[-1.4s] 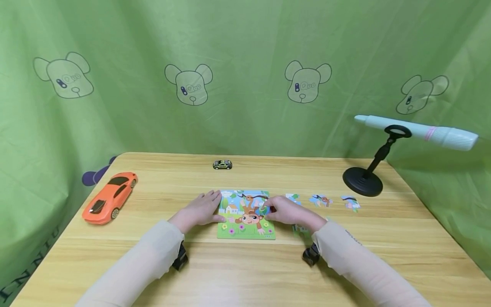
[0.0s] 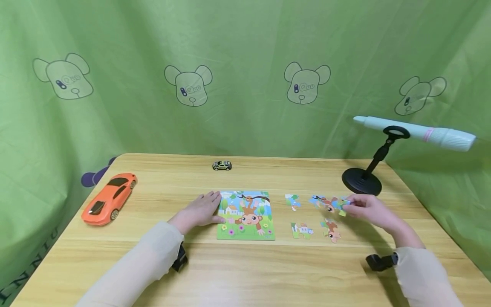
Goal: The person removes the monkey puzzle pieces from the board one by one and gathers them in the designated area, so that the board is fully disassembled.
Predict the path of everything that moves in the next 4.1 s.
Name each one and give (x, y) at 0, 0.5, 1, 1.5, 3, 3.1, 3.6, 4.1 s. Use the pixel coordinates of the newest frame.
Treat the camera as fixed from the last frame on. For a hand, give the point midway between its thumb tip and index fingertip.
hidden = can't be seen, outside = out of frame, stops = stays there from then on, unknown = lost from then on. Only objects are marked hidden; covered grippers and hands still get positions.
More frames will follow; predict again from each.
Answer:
blue and brown monkey puzzle piece: (333, 206) (362, 225) (363, 228) stops
right hand: (354, 207) (377, 218) (375, 223) (375, 218) (251, 217) (247, 219) (243, 221) (243, 222)

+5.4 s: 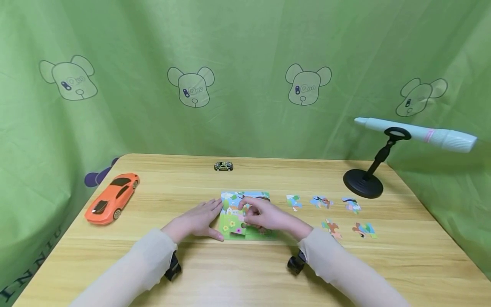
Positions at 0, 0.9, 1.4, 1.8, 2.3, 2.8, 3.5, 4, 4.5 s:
green corner puzzle piece with flowers: (232, 224) (308, 269) (314, 278) stops
right hand: (254, 214) (318, 255) (324, 265) (321, 258) (283, 229) (265, 224) (262, 225) (264, 226) (265, 220)

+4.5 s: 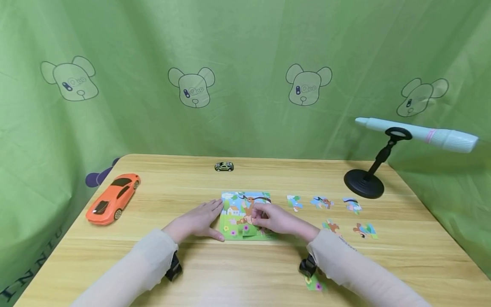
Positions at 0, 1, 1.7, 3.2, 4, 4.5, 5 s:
green edge puzzle piece with pink flower: (250, 228) (282, 223) (335, 258) (348, 278) stops
right hand: (265, 220) (299, 217) (352, 247) (324, 223) (276, 220) (272, 222) (272, 222)

